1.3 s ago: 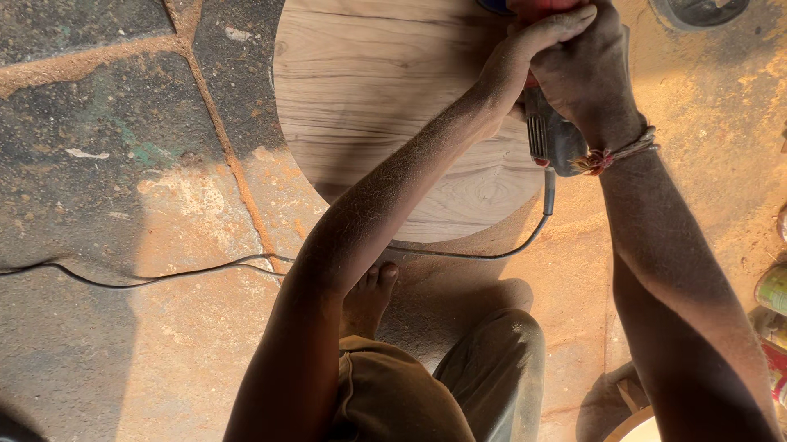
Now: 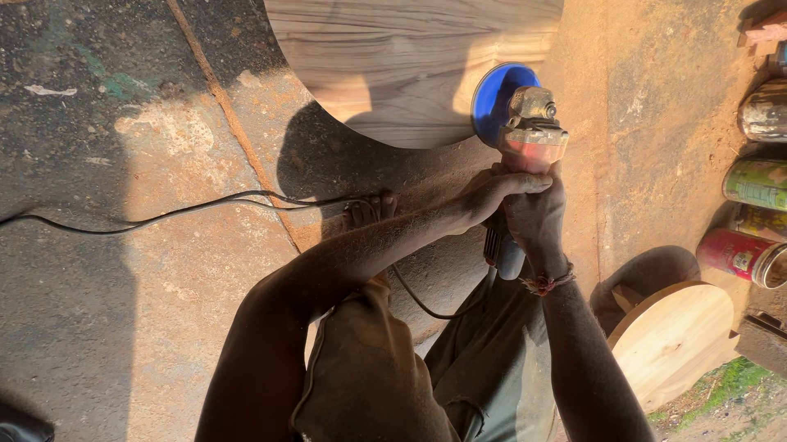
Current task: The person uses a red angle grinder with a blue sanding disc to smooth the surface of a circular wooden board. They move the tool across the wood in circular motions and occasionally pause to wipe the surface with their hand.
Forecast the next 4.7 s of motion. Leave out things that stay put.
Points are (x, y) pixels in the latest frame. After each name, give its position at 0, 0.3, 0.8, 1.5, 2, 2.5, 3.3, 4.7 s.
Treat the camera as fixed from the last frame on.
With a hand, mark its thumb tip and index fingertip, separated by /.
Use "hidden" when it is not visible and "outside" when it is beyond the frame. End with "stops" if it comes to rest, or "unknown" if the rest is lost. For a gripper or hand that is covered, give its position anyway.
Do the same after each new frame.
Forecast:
red angle grinder with blue disc: (526, 160) (459, 201) (435, 212) (366, 163) (526, 137) (520, 181) (580, 123) (647, 203)
left hand: (543, 186)/(544, 191) (472, 224)/(481, 218) (449, 228)/(455, 213) (394, 181)/(405, 170) (542, 154)/(537, 155) (538, 194)/(535, 199) (596, 147)/(591, 151) (478, 90)/(423, 13)
right hand: (502, 172)/(519, 162) (430, 217)/(465, 195) (414, 223)/(443, 198) (367, 185)/(392, 150) (500, 150)/(533, 124) (500, 186)/(529, 164) (553, 142)/(577, 121) (633, 196)/(633, 191)

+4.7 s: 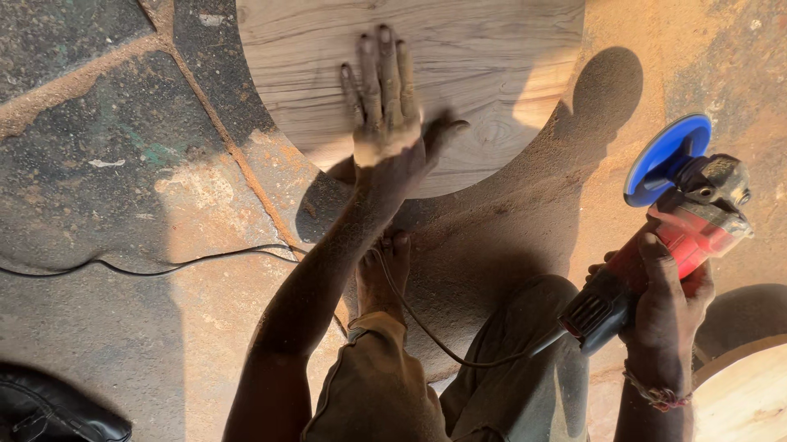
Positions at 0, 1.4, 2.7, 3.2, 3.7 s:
red angle grinder with blue disc: (671, 246) (669, 250) (667, 212) (629, 208) (545, 199)
right hand: (649, 239)/(657, 229) (686, 234)/(647, 237) (630, 234)/(637, 213) (591, 224)/(602, 207) (488, 236)/(517, 197)

